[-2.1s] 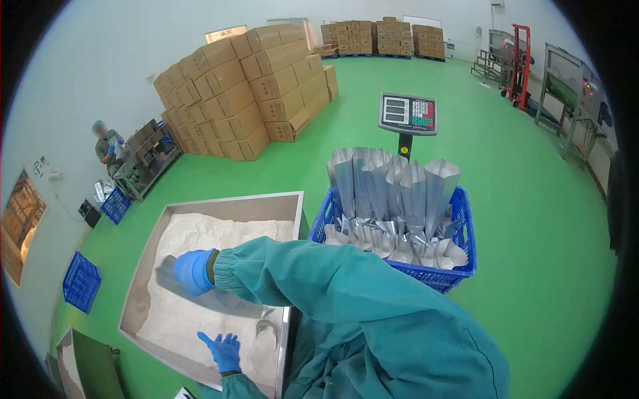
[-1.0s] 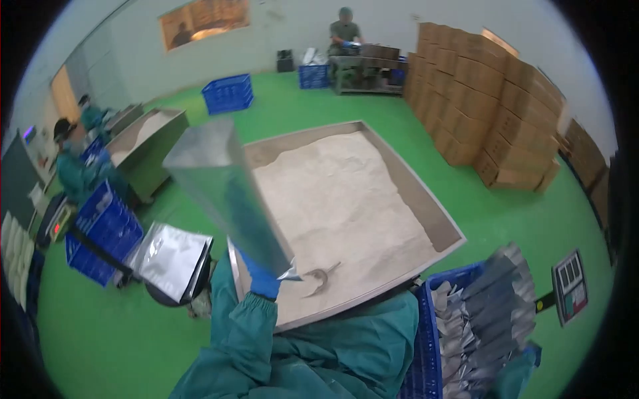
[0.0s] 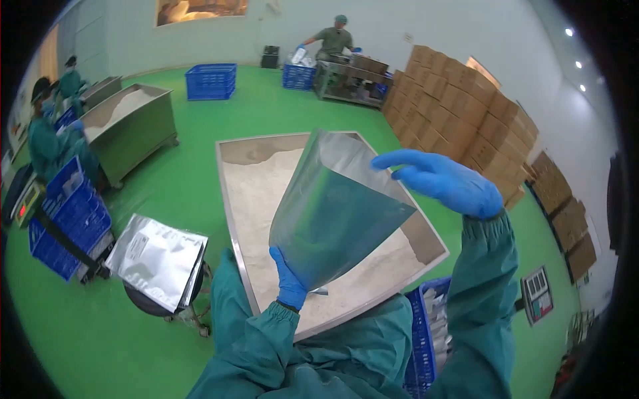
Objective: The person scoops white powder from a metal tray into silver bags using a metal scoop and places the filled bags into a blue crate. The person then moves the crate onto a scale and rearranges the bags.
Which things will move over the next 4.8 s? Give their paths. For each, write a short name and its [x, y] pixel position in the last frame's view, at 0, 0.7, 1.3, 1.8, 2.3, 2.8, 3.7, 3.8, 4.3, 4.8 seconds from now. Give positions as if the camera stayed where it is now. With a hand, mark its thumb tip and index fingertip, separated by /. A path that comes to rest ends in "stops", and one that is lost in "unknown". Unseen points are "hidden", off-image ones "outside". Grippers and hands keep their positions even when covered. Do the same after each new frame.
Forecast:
silver foil bag: [329, 214] [544, 330] [502, 372] [487, 372] [488, 373] [484, 377] [478, 366] stops
left hand: [273, 248]/[296, 236] [384, 261]/[392, 267] [364, 247]/[368, 256] [430, 269]/[427, 267] [447, 294]/[446, 277] [448, 290]/[441, 282] [446, 291]/[441, 283] [448, 291]/[443, 285] [466, 293]/[466, 281] [494, 337]/[491, 334]
right hand: [399, 177]/[387, 169] [570, 304]/[567, 307] [524, 362]/[523, 369] [501, 387]/[490, 384] [493, 377]/[488, 370] [480, 378]/[478, 372] [477, 372]/[474, 374] [490, 373]/[485, 367] [484, 374]/[477, 372] [479, 376]/[473, 371]

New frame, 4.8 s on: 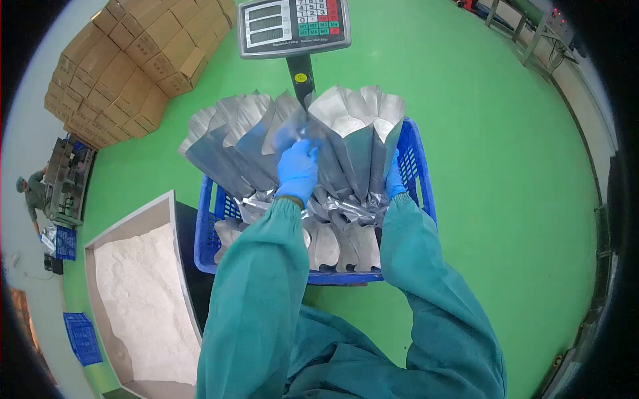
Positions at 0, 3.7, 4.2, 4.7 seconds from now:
silver foil bag: [384, 140] [362, 149] [362, 149] hidden
silver foil bag: hidden outside outside [130, 379]
left hand: [316, 149]/[310, 149] outside outside [137, 390]/[138, 389]
right hand: [396, 153]/[385, 153] [357, 107]/[356, 106] [352, 74]/[351, 70] [174, 357]/[176, 349]

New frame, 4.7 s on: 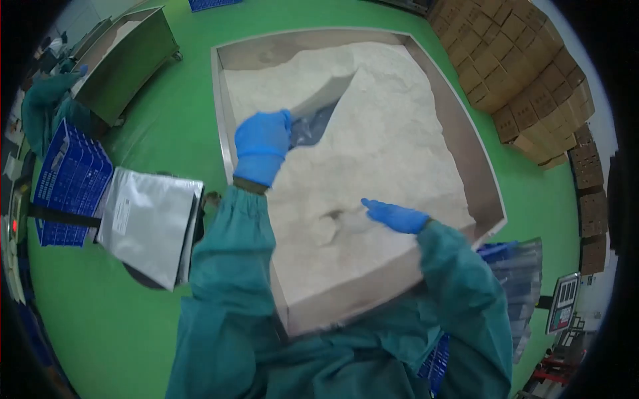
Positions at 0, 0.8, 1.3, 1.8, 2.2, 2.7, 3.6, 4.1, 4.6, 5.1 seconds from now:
silver foil bag: [318, 112] [307, 105] [321, 120] [343, 212] [319, 182] [315, 174] [318, 178] [317, 188] [306, 182] [379, 294]
metal scoop: [335, 216] [342, 230] [346, 240] [368, 186] [357, 235] [381, 191] [355, 242] [365, 168] [341, 212] [341, 212]
left hand: [288, 120]/[286, 119] [271, 126]/[277, 108] [302, 139]/[298, 130] [324, 188]/[321, 187] [297, 169]/[294, 172] [297, 169]/[295, 172] [295, 165]/[294, 165] [294, 167]/[294, 168] [268, 174]/[263, 178] [338, 311]/[327, 298]
right hand: [372, 215]/[366, 205] [342, 127]/[342, 123] [366, 232]/[369, 230] [372, 193]/[378, 187] [357, 227]/[360, 224] [393, 184]/[399, 190] [361, 227]/[366, 226] [363, 164]/[370, 163] [353, 155]/[362, 170] [418, 279]/[426, 286]

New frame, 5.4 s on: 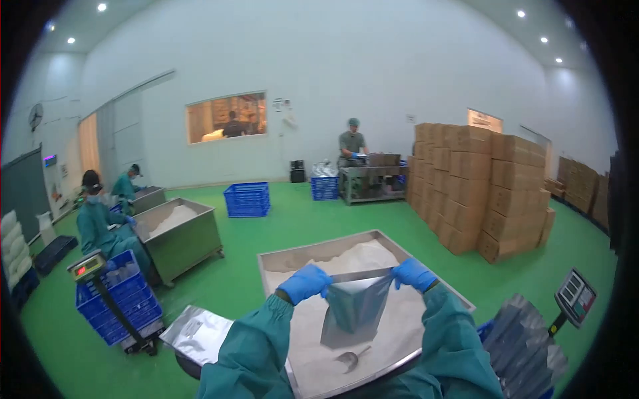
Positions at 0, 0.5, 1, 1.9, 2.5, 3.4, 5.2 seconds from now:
silver foil bag: [356, 307] [373, 371] [358, 313] hidden hidden hidden hidden
left hand: [331, 281]/[323, 292] [340, 372]/[330, 377] [363, 267]/[358, 275] [378, 290]/[370, 293] [351, 296]/[345, 300] [367, 303]/[360, 305] unknown
right hand: [392, 271]/[397, 285] [392, 352]/[401, 356] [380, 313]/[384, 311] unknown

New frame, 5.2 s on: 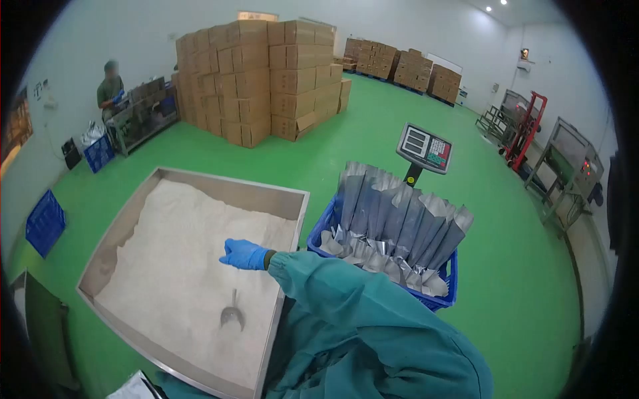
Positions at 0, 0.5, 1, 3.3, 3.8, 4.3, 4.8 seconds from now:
silver foil bag: [132, 389] [132, 389] [132, 389] hidden [124, 287] [141, 280] [155, 280]
metal scoop: [233, 314] [233, 314] [233, 314] hidden [223, 246] [230, 287] [238, 321]

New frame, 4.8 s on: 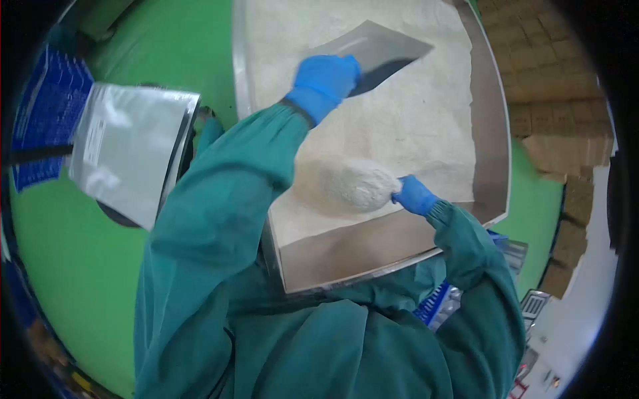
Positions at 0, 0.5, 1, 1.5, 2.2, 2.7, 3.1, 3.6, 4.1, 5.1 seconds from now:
silver foil bag: [377, 55] [360, 155] [345, 109] [344, 123] [346, 106] [333, 117] [343, 115] [431, 171] [435, 316] [547, 308]
metal scoop: [363, 187] [385, 134] [340, 170] [371, 112] [372, 111] [373, 111] [413, 137] [352, 160] stops
left hand: [348, 76]/[343, 69] [351, 118]/[348, 118] [326, 84]/[317, 86] [325, 88]/[321, 89] [326, 79]/[317, 83] [325, 86]/[321, 89] [326, 82]/[319, 88] [364, 180]/[322, 182] [401, 329]/[372, 327] [586, 303]/[584, 297]
right hand: [390, 194]/[393, 195] [417, 147]/[425, 143] [348, 174]/[351, 173] [417, 122]/[421, 124] [336, 174]/[338, 173] [427, 126]/[430, 126] [441, 131]/[454, 132] [469, 172]/[471, 184] [489, 300]/[481, 301] [470, 342]/[471, 343]

